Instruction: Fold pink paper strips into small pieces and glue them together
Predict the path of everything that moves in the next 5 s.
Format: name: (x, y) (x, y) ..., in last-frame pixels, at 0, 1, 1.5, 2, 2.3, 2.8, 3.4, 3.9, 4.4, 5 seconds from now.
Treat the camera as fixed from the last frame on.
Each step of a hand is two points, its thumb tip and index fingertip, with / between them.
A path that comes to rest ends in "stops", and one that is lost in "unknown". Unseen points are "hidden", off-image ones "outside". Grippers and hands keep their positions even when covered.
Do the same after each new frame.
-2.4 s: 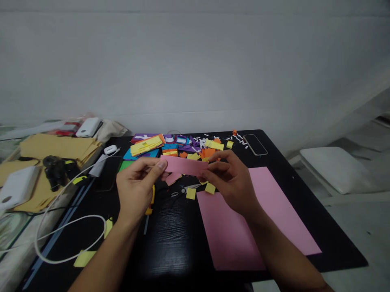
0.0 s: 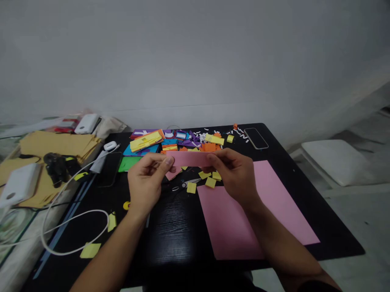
pink paper strip: (189, 159) (187, 173) (186, 193) (184, 198) (186, 194) (192, 195) (194, 186) (194, 186) (196, 186) (198, 186)
left hand: (173, 158)/(171, 161) (185, 169)/(183, 173) (190, 174)/(187, 182) (186, 174)/(182, 181) (186, 172)/(184, 179) (186, 175)/(184, 180) (184, 169)/(184, 172) (185, 172)/(185, 173) (185, 174)/(186, 175) (187, 176)/(187, 177)
right hand: (205, 155)/(207, 160) (198, 163)/(199, 166) (188, 178)/(191, 180) (188, 180)/(190, 182) (188, 177)/(190, 182) (191, 173)/(191, 180) (190, 170)/(192, 172) (190, 169)/(194, 171) stops

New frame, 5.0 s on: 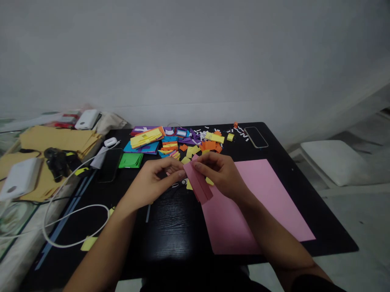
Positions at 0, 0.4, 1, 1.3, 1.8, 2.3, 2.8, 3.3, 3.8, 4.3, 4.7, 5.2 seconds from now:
pink paper strip: (197, 182) (199, 181) (198, 180) (200, 181) (199, 181) (195, 184) (192, 180) (194, 180) (196, 178) (195, 174) (194, 174) (193, 170)
left hand: (187, 172)/(187, 174) (190, 176)/(189, 180) (190, 175)/(190, 163) (189, 175)/(190, 167) (186, 174)/(188, 166) (184, 171)/(187, 162) (185, 167)/(185, 158) (186, 165)/(186, 160) (187, 168)/(189, 164) (191, 172)/(190, 163) (193, 174)/(193, 163) (190, 166)/(192, 171)
right hand: (191, 164)/(193, 165) (190, 165)/(191, 166) (189, 169)/(191, 164) (189, 170)/(191, 162) (190, 170)/(191, 157) (197, 167)/(191, 158) (197, 172)/(191, 164) (196, 175)/(190, 164) (194, 169)/(193, 163) (193, 171)/(193, 164) (192, 172)/(192, 168) (192, 170)/(195, 165)

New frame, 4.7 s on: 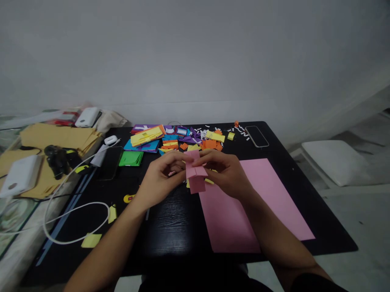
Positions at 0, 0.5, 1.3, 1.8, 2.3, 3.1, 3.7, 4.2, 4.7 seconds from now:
pink paper strip: (195, 172) (194, 168) (191, 167) (194, 167) (193, 173) (191, 174) (184, 167) stops
folded yellow paper piece: (188, 183) hidden hidden hidden hidden hidden (191, 183) (193, 174) (197, 159)
left hand: (193, 172)/(193, 161) (190, 165)/(193, 169) (189, 162)/(186, 162) (192, 166)/(189, 166) (192, 166)/(186, 168) (187, 164)/(187, 164) (183, 161)/(184, 158) (181, 159)/(184, 158) (180, 158)/(186, 157)
right hand: (193, 170)/(193, 167) (192, 168)/(195, 163) (189, 169)/(193, 163) (191, 166)/(197, 159) (193, 167)/(200, 166) (202, 162)/(196, 161) (195, 186)/(190, 181) (199, 170)/(193, 173) (209, 156)/(200, 155)

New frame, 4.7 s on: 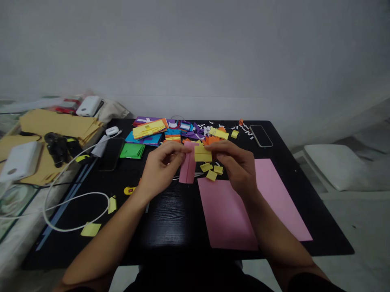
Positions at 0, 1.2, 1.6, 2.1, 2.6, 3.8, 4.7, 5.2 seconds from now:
pink paper strip: (188, 164) (193, 171) (194, 172) (193, 175) (194, 176) (193, 179) (197, 169) (197, 167)
folded yellow paper piece: (203, 154) (196, 156) (195, 157) (194, 160) (195, 159) (192, 158) hidden hidden
left hand: (183, 153)/(190, 152) (194, 157)/(191, 148) (195, 159)/(189, 152) (195, 158)/(189, 154) (195, 158)/(188, 153) (191, 155)/(188, 152) (192, 159)/(192, 161) (194, 160)/(190, 162)
right hand: (215, 153)/(205, 151) (197, 159)/(200, 151) (197, 160)/(199, 153) (196, 162)/(197, 153) (197, 162)/(197, 153) (202, 173)/(193, 161) (191, 165)/(205, 155) (190, 163)/(198, 159)

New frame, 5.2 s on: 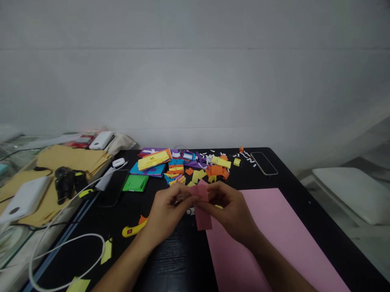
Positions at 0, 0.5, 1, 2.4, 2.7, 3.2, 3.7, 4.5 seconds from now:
pink paper strip: (202, 206) (201, 198) (205, 202) (193, 190) (193, 190) (203, 202) (205, 203) (207, 204)
folded yellow paper piece: hidden hidden (201, 190) hidden (197, 217) stops
left hand: (199, 197)/(195, 200) (199, 201)/(198, 190) (194, 199)/(198, 186) (182, 185)/(182, 189) (178, 196)/(187, 179) (192, 196)/(195, 195) (192, 198)/(193, 198) (195, 198)/(194, 197)
right hand: (195, 202)/(203, 195) (198, 198)/(201, 201) (202, 197)/(204, 191) (205, 192)/(205, 191) (207, 191)/(207, 192) (205, 200)/(208, 189) (205, 199)/(214, 189) (206, 199)/(220, 192)

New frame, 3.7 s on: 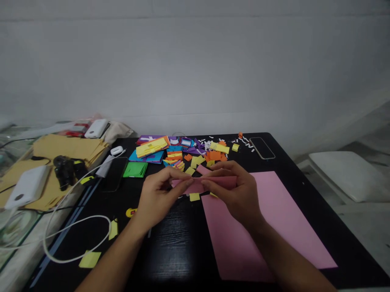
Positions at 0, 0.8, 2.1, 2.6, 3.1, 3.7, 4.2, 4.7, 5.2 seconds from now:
pink paper strip: (202, 184) (203, 185) (198, 179) (204, 182) (196, 166) (194, 185) (195, 191) stops
left hand: (190, 180)/(190, 180) (192, 179)/(191, 179) (196, 182)/(194, 182) (192, 178)/(195, 175) (196, 178)/(192, 179) (197, 181)/(192, 177) (198, 182)/(198, 173) (198, 183)/(194, 178) (197, 182)/(193, 180)
right hand: (202, 180)/(211, 170) (203, 180)/(217, 174) (199, 181)/(211, 168) (201, 180)/(199, 177) (198, 181)/(203, 178) (198, 182)/(199, 174) (198, 183)/(199, 177) stops

